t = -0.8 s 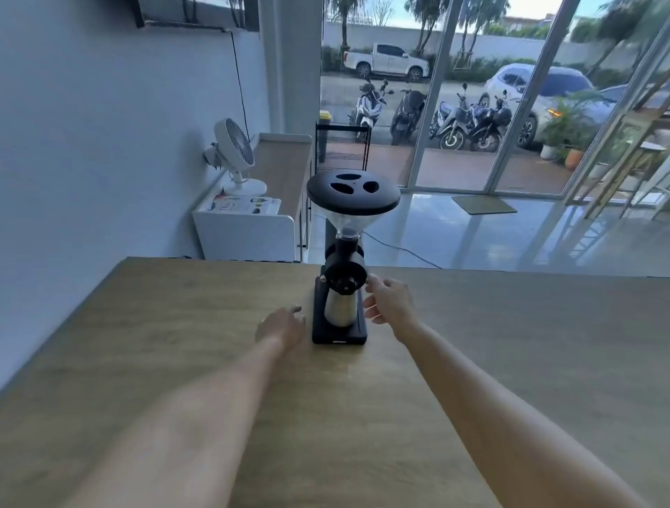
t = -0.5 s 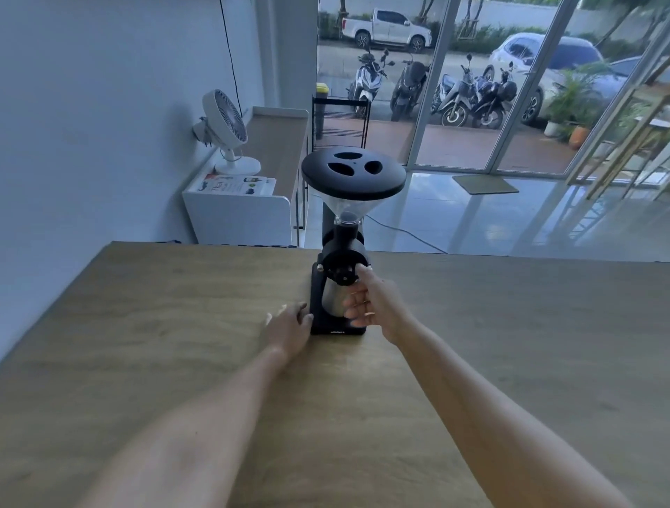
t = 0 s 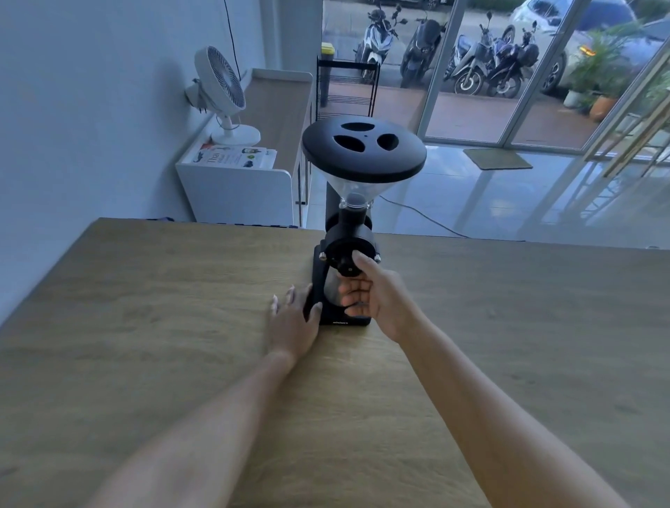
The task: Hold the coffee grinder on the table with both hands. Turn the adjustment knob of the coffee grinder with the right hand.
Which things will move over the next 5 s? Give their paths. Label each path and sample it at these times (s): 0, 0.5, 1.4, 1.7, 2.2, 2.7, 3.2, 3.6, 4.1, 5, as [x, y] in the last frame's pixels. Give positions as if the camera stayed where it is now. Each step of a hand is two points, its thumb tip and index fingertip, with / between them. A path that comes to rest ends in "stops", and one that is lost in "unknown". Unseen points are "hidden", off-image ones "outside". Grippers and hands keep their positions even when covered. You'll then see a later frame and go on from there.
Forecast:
right hand: [352, 255]/[336, 279] [349, 254]/[342, 275] [342, 253]/[347, 270] [341, 254]/[347, 270] [342, 252]/[345, 268] [346, 253]/[334, 269] [343, 253]/[339, 268] [341, 253]/[343, 269] [348, 251]/[336, 271] [351, 251]/[336, 267]

